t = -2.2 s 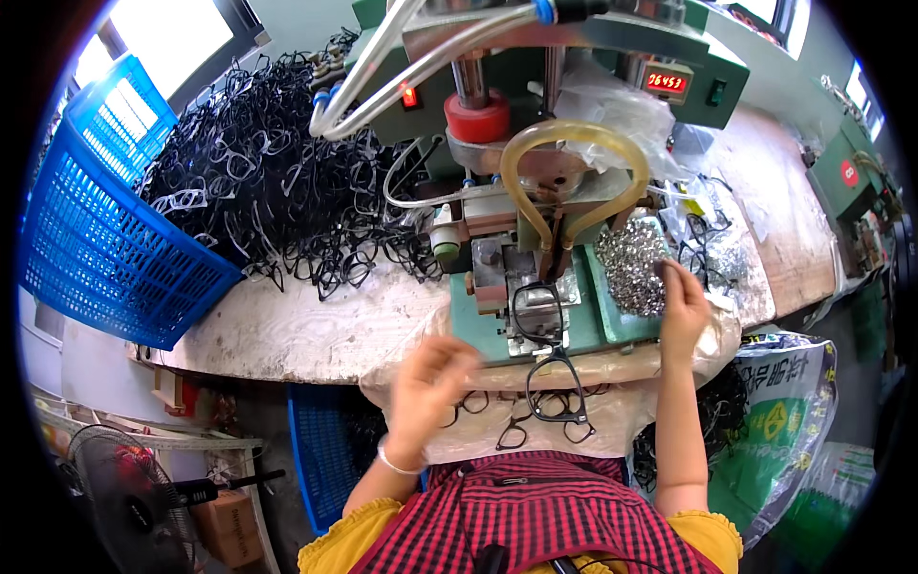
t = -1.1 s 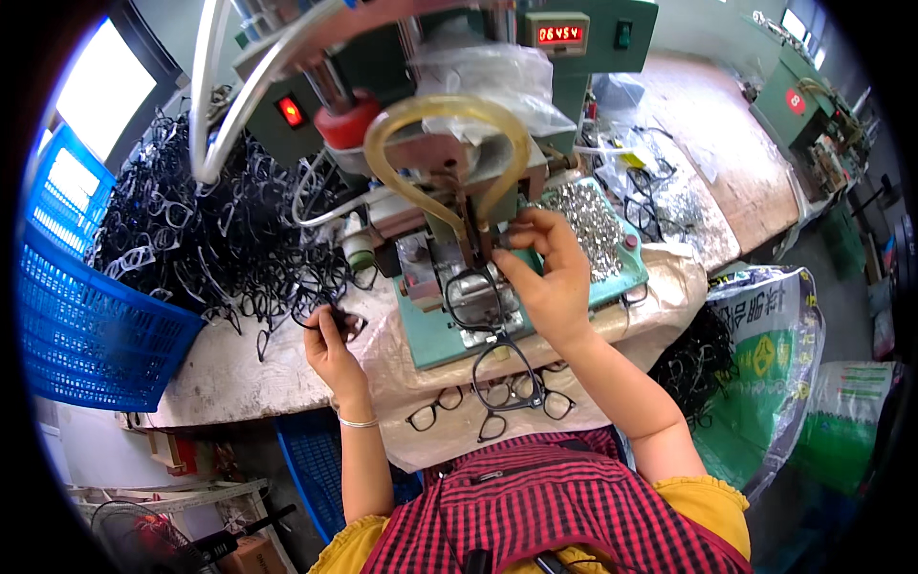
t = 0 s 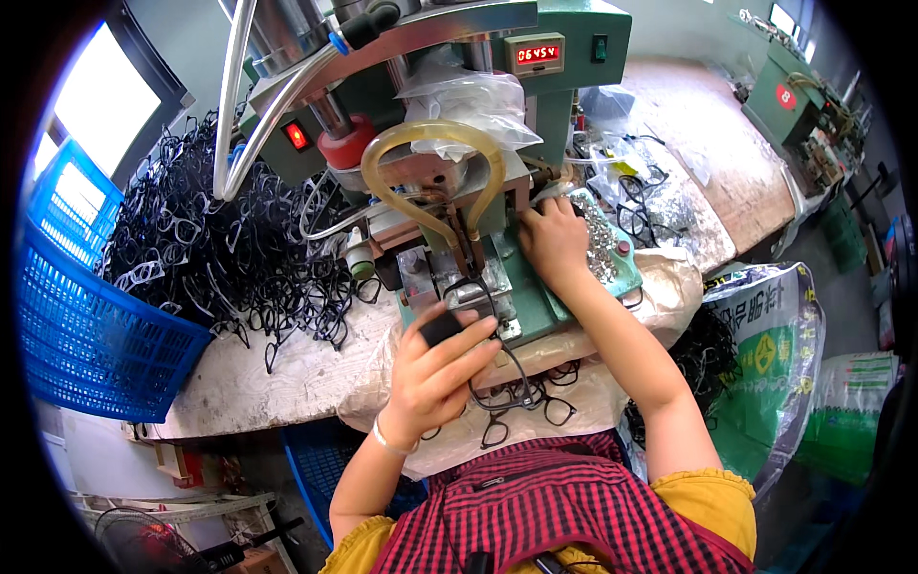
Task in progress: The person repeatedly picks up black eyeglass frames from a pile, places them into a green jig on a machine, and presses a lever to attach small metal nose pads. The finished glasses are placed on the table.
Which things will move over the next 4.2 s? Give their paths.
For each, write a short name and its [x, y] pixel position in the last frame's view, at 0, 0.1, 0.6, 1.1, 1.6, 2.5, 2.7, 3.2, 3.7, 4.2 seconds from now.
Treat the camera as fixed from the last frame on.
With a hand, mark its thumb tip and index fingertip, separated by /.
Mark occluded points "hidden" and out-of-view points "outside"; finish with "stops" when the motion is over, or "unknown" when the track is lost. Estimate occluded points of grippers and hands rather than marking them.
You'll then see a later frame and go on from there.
black eyeglass frame: hidden hidden hidden [324, 305] [294, 299] [486, 345] stops
black eyeglass frame: hidden hidden hidden hidden hidden hidden [333, 331] [344, 318] [342, 314] [367, 327]
left hand: [485, 364]/[493, 346] [434, 391]/[432, 369] [351, 302]/[344, 290] [321, 305]/[325, 294] [271, 285]/[316, 268] [461, 368]/[490, 381] [337, 369]/[333, 368] [348, 309]/[342, 300] [339, 316]/[344, 311] [390, 322]/[399, 316]
right hand: [529, 228]/[530, 222] [543, 245]/[545, 240] [564, 237]/[565, 229] [508, 261]/[508, 233] [479, 282]/[497, 217] [570, 237]/[572, 223] [621, 248]/[619, 243] [601, 265]/[603, 255] [492, 265]/[501, 237] [492, 294]/[494, 236]

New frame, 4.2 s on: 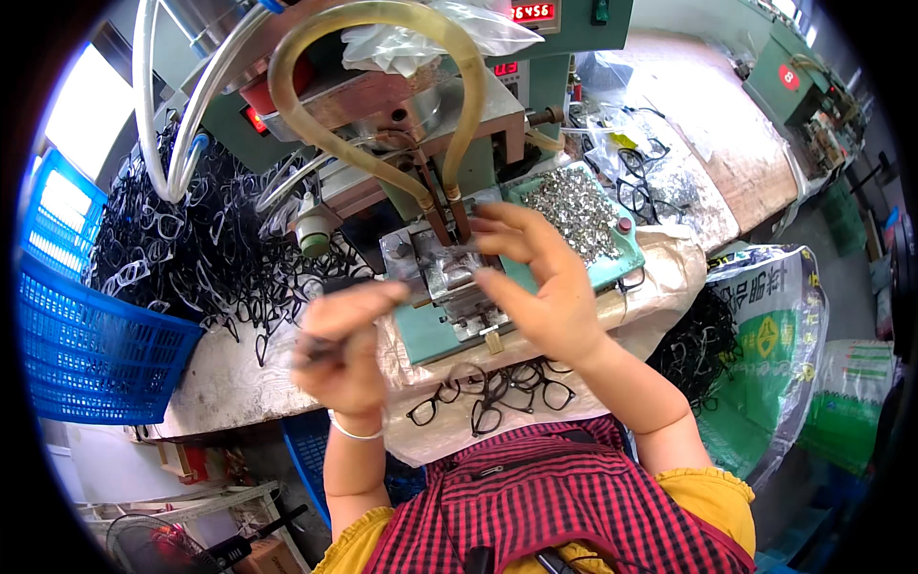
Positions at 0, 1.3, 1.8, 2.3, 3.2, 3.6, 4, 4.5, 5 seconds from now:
black eyeglass frame: [344, 323] [479, 336] [479, 336] hidden hidden hidden hidden hidden hidden
black eyeglass frame: hidden [318, 346] [318, 346] [324, 325] [292, 248] [325, 300] [511, 329] [554, 287] [554, 287]
left hand: [370, 316]/[379, 309] [408, 259]/[380, 253] [376, 276]/[351, 266] [333, 338]/[329, 331] [311, 266]/[308, 236] [355, 297]/[360, 287] [482, 346]/[495, 333] [398, 273]/[370, 247] [420, 254]/[371, 241]
right hand: [484, 278]/[485, 214] [618, 225]/[617, 214] [502, 235]/[509, 209] [459, 250]/[469, 200] [461, 257]/[472, 203] [474, 275]/[481, 211] [590, 234]/[592, 214] [595, 217]/[597, 211] [594, 215]/[592, 207]

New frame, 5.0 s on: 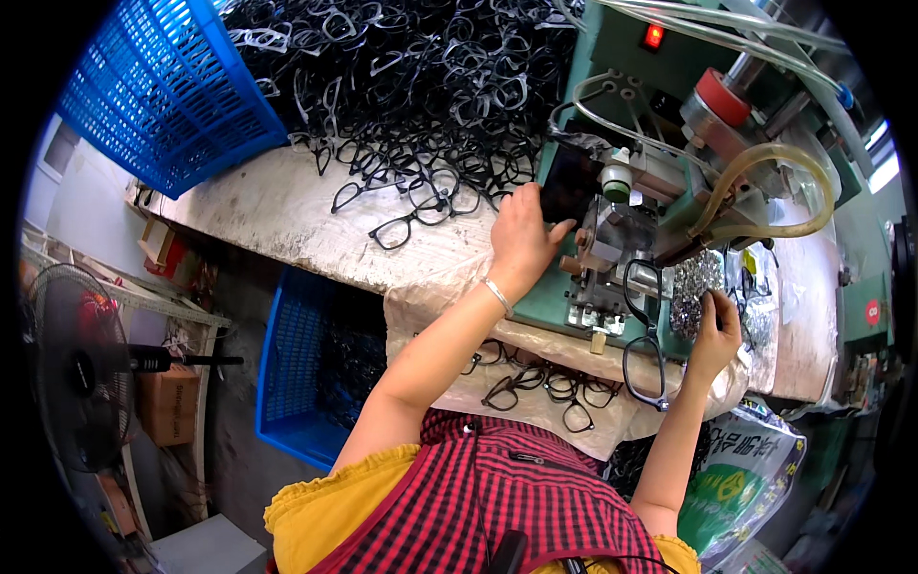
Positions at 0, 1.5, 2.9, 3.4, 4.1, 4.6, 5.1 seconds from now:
black eyeglass frame: [410, 221] [627, 340] [629, 339] [629, 339] hidden hidden hidden
black eyeglass frame: [364, 189] [364, 189] [360, 186] [602, 221] [644, 336] stops
left hand: [566, 226]/[535, 183] [615, 345]/[640, 337] [377, 191]/[362, 197] [583, 207]/[592, 195] [629, 346]/[652, 337] [525, 223]/[519, 199] [410, 187]/[428, 167]
right hand: [709, 300]/[710, 293] [692, 301]/[698, 300] [684, 314]/[690, 301] [661, 263]/[690, 232] [690, 305]/[694, 300] [705, 283]/[708, 275] [703, 340]/[709, 334]

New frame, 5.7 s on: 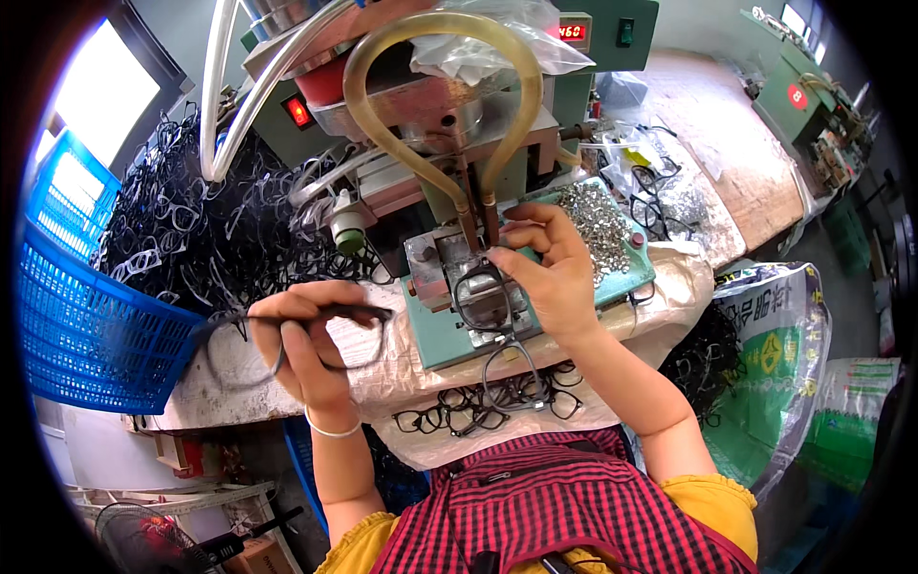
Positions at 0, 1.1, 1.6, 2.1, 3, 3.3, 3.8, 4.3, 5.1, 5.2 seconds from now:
black eyeglass frame: [294, 337] [500, 336] [500, 336] [500, 336] hidden hidden hidden hidden hidden hidden
black eyeglass frame: hidden hidden hidden [300, 279] [506, 333] [502, 336] [504, 334] [504, 334] hidden hidden
black eyeglass frame: hidden hidden hidden hidden hidden hidden hidden hidden [340, 294] [385, 307]
left hand: [280, 317]/[308, 300] [290, 523]/[325, 521] outside [308, 267]/[303, 283] [498, 349]/[518, 333] [480, 366]/[503, 339] outside [273, 322]/[270, 310] [305, 288]/[313, 275] [325, 309]/[348, 296]
right hand: [496, 255]/[509, 217] [596, 237]/[592, 228] [581, 236]/[582, 226] [531, 255]/[530, 237] [593, 250]/[598, 240] [594, 239]/[594, 232] [591, 237]/[591, 229] [599, 266]/[595, 256] [514, 274]/[509, 229] [563, 247]/[563, 226]

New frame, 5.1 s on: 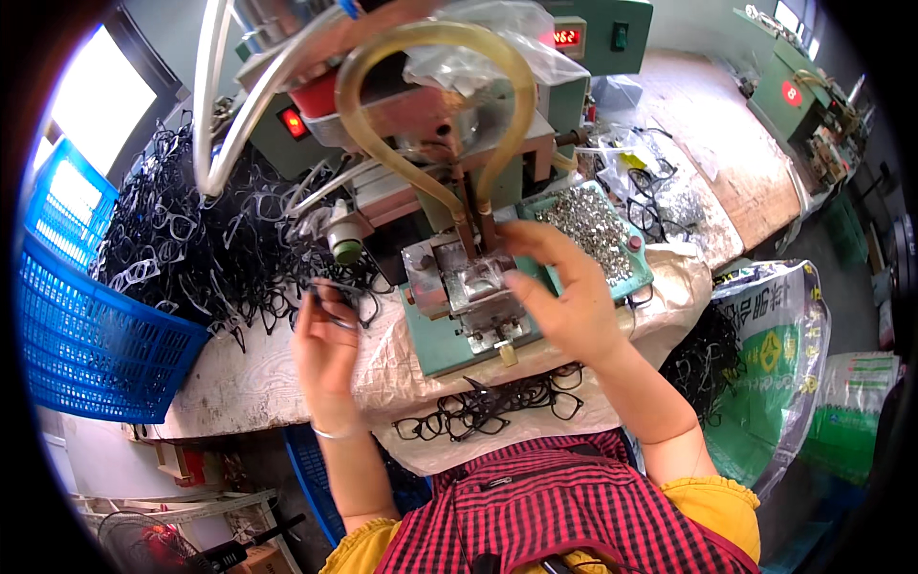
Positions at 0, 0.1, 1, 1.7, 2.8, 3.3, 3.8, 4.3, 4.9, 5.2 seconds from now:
black eyeglass frame: [339, 303] [384, 316] [493, 345] [493, 345] hidden hidden hidden hidden hidden hidden
black eyeglass frame: hidden hidden hidden [547, 404] [504, 344] [500, 343] [500, 343] [500, 343] [500, 343] hidden
black eyeglass frame: hidden hidden hidden hidden hidden hidden hidden hidden [383, 323] [501, 344]
left hand: [303, 296]/[311, 284] [324, 319]/[347, 305] [535, 427]/[546, 418] [554, 412]/[562, 397] [506, 352]/[513, 338] [462, 411]/[446, 393] [339, 263]/[341, 245] [311, 306]/[311, 301] [384, 327]/[405, 312] [500, 358]/[513, 341]
right hand: [514, 281]/[508, 235] [561, 252]/[562, 231] [606, 226]/[603, 221] [588, 275]/[589, 262] [590, 252]/[594, 242] [620, 235]/[622, 227] [565, 227]/[563, 218] [521, 258]/[523, 240] [501, 287]/[502, 227] [581, 248]/[587, 236]

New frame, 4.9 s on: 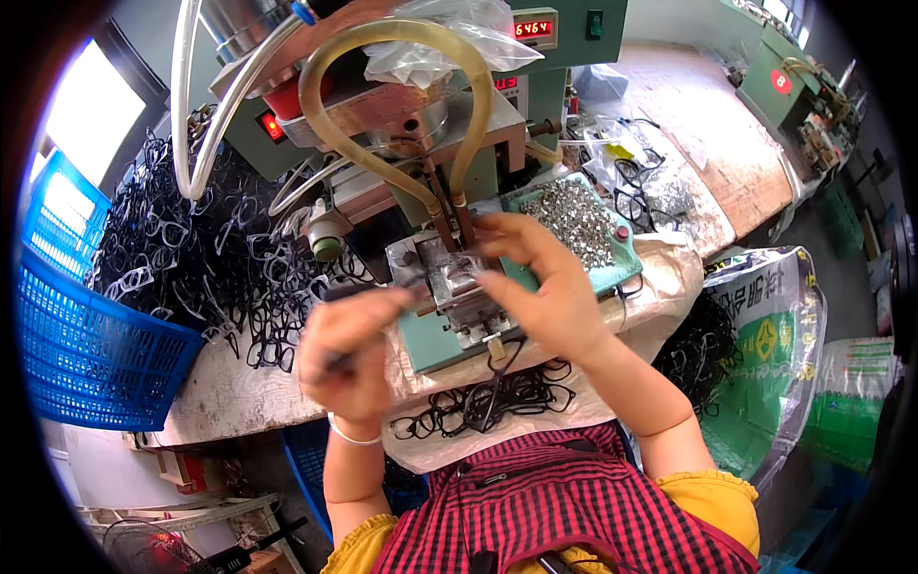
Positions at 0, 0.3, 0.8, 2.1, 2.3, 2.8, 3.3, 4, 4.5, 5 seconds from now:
black eyeglass frame: [366, 319] [485, 338] [484, 338] [484, 338] hidden hidden hidden hidden hidden hidden
clear eyeglass frame: hidden hidden hidden hidden [414, 347] [488, 330] [486, 334] [486, 334] [486, 334] hidden
black eyeglass frame: hidden hidden hidden hidden hidden hidden hidden [325, 320] [313, 321] [489, 339]
left hand: [367, 323]/[388, 308] [486, 352]/[498, 335] [554, 531]/[579, 515] [313, 300]/[324, 295] [448, 409]/[404, 391] [522, 391]/[491, 383] [277, 378]/[272, 370] [332, 301]/[332, 307] [316, 313]/[321, 297] [489, 345]/[496, 336]
right hand: [485, 281]/[485, 221] [569, 241]/[575, 228] [578, 224]/[584, 219] [472, 255]/[489, 203] [478, 270]/[488, 210] [561, 250]/[564, 240] [609, 227]/[610, 220] [573, 263]/[569, 251] [476, 259]/[491, 205] [573, 241]/[578, 231]

